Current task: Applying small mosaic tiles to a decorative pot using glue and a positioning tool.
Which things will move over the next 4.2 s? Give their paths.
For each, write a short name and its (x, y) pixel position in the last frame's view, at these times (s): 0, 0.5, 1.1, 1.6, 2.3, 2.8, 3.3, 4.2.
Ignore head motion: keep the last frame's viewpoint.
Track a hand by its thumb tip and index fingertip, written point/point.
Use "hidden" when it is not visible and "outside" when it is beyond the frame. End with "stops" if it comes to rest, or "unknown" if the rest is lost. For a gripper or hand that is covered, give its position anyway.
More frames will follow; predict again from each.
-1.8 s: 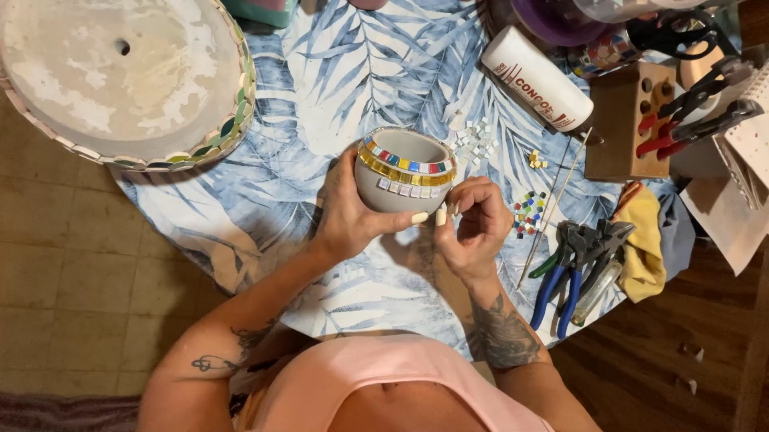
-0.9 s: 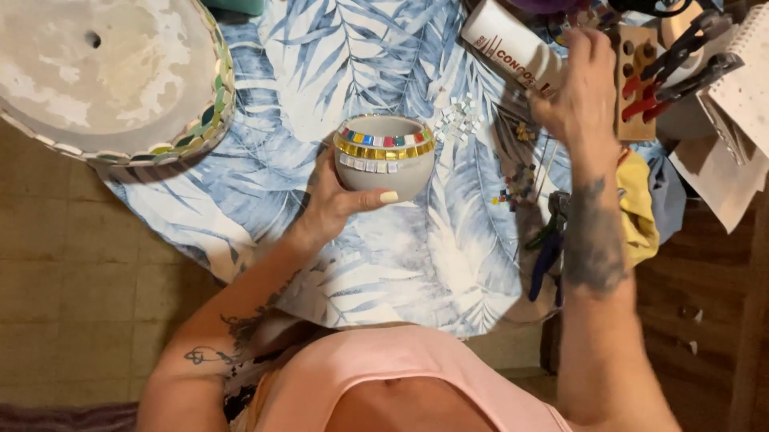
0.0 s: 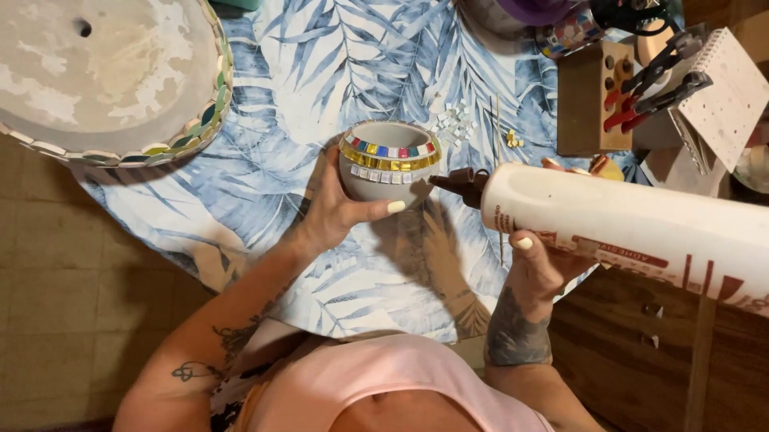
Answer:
white glue bottle: (625, 228) (612, 228) (613, 235) (609, 232) (612, 213) (616, 210) (512, 54) (475, 55)
long wooden skewer: (497, 168) (497, 168) (497, 168) (497, 168) (497, 168) (497, 168) (497, 168) (506, 274)
left hand: (414, 213)/(375, 138) (412, 213)/(374, 137) (424, 208)/(384, 132) (424, 205)/(383, 127) (411, 208)/(387, 129) (410, 211)/(393, 133) (406, 207)/(398, 138) (420, 211)/(368, 134)
right hand: (525, 227)/(608, 181) (501, 208)/(605, 186) (497, 207)/(607, 190) (495, 196)/(596, 174) (502, 203)/(597, 183) (509, 201)/(599, 175) (511, 108)/(555, 46) (478, 202)/(488, 195)

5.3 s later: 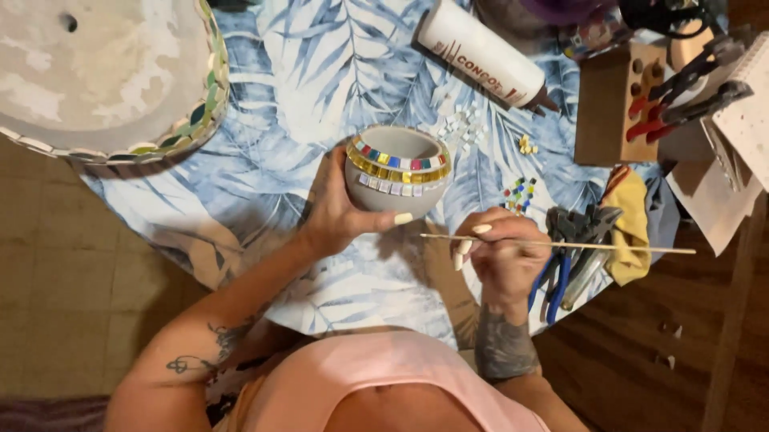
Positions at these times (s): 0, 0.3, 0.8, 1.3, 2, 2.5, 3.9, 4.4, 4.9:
long wooden skewer: (559, 244) (569, 224) (652, 222) (650, 194) (637, 199) (599, 269) (546, 301) stops
right hand: (494, 244)/(480, 234) (508, 213)/(474, 213) (579, 245)/(556, 248) (589, 235)/(523, 267) (569, 240)/(500, 270) (459, 216)/(457, 214) (434, 217)/(436, 215) stops

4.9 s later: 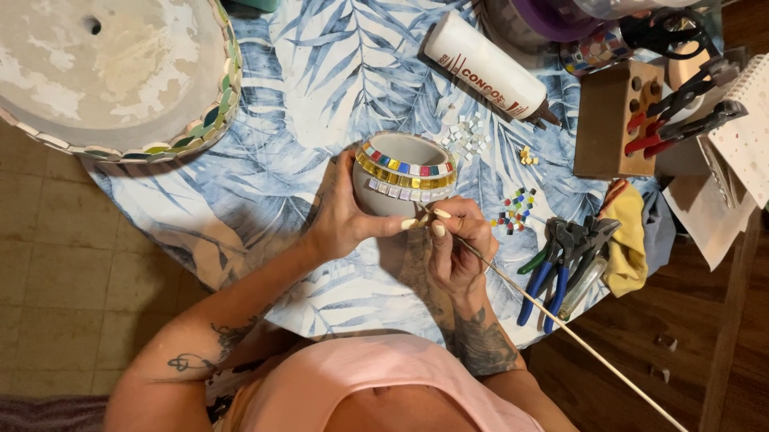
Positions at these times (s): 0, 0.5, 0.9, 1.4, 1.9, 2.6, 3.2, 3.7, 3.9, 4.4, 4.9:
small gray mosaic pot: (404, 176) (406, 178) (408, 177) (408, 179) (408, 180) (412, 189) (414, 199) stops
long wooden skewer: (547, 312) (592, 311) (593, 309) (601, 313) (601, 313) (494, 244) (668, 269) (647, 284) (644, 290) (637, 296) (635, 298)
left hand: (417, 229)/(372, 149) (418, 228)/(377, 147) (408, 230)/(370, 143) (413, 236)/(373, 141) (411, 235)/(374, 142) (417, 243)/(375, 160) (419, 250)/(377, 170) stops
right hand: (441, 223)/(442, 221) (456, 221)/(450, 224) (460, 222)/(456, 223) (469, 222)/(464, 223) (469, 221)/(463, 224) (485, 256)/(474, 259) (507, 236)/(496, 225) (476, 236)/(463, 227) (473, 236)/(461, 227) stops

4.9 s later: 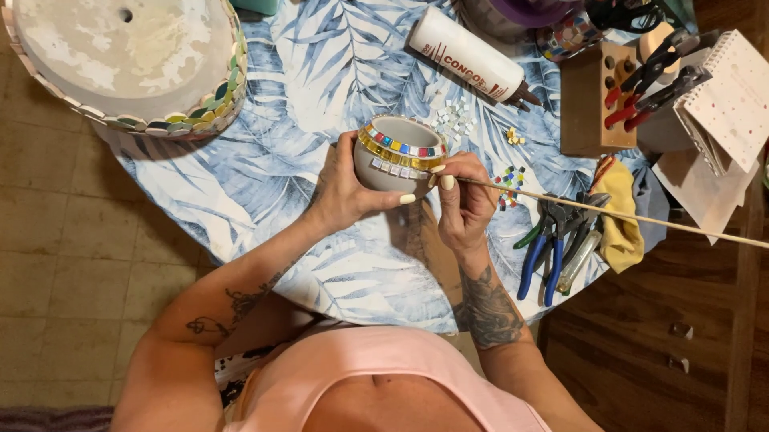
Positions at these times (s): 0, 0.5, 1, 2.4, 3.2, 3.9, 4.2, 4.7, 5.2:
small gray mosaic pot: (400, 157) (400, 157) (401, 156) (399, 142) stops
long wooden skewer: (597, 210) (596, 211) (599, 214) (470, 218) (509, 221) (507, 220) (507, 222) stops
left hand: (409, 202)/(366, 132) (406, 203)/(365, 135) (406, 204)/(364, 136) (412, 187)/(366, 118) (401, 183)/(362, 122) (399, 183)/(363, 123) (398, 184)/(362, 121) (405, 182)/(363, 121) (403, 180)/(364, 121)
right hand: (447, 176)/(437, 171) (448, 176)/(438, 172) (451, 176)/(442, 172) (467, 220)/(466, 236) (429, 178)/(429, 175) (425, 171)/(424, 166) stops

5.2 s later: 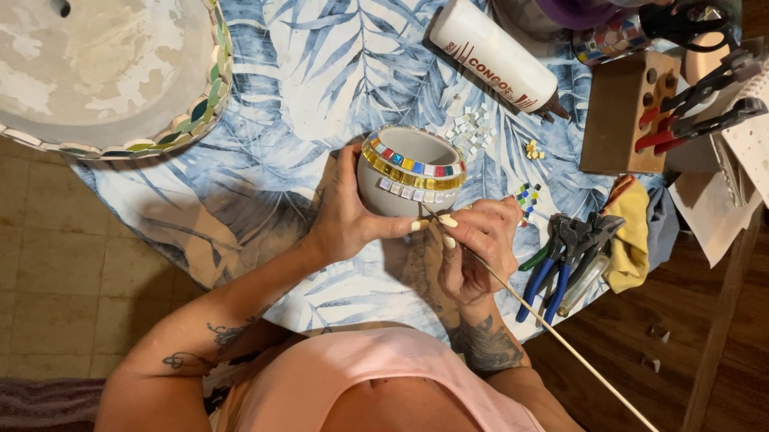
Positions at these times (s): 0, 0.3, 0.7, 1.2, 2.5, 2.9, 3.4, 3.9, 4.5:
long wooden skewer: (535, 314) (538, 316) (560, 319) (511, 224) (606, 344) (605, 343) (587, 345) (586, 344) (622, 342)
right hand: (442, 237)/(442, 224) (444, 239)/(444, 227) (466, 243)/(462, 229) (488, 238)/(484, 244) (474, 233)/(465, 225) (474, 234)/(464, 226) (473, 238)/(461, 227) (472, 238)/(460, 227) (490, 241)/(478, 231)

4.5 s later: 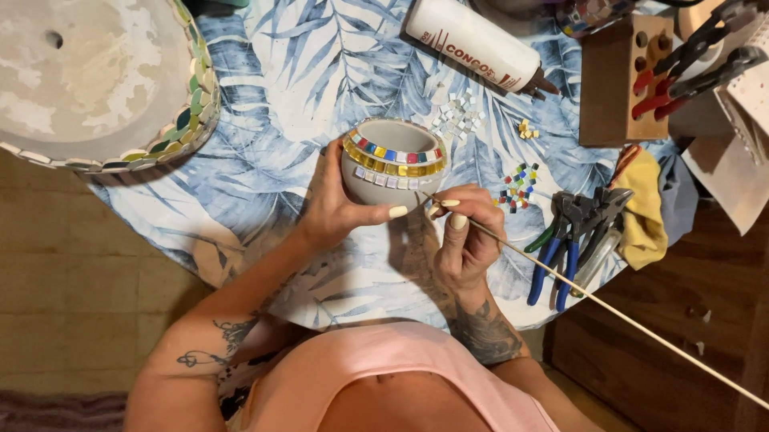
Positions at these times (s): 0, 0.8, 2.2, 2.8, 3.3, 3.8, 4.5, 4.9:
long wooden skewer: (589, 295) (579, 305) (512, 126) stops
small silver mosaic tile: hidden hidden hidden (464, 166) (401, 187) stops
left hand: (409, 218)/(359, 135) (398, 216)/(355, 136) (390, 220)/(367, 132) (401, 221)/(369, 138) (391, 221)/(365, 141) stops
right hand: (461, 213)/(450, 205) (454, 212)/(443, 204) (475, 152)/(474, 142) (466, 157)/(477, 149) (412, 192)/(418, 179) (417, 196)/(429, 179) (409, 192)/(417, 183) (412, 192)/(417, 185)

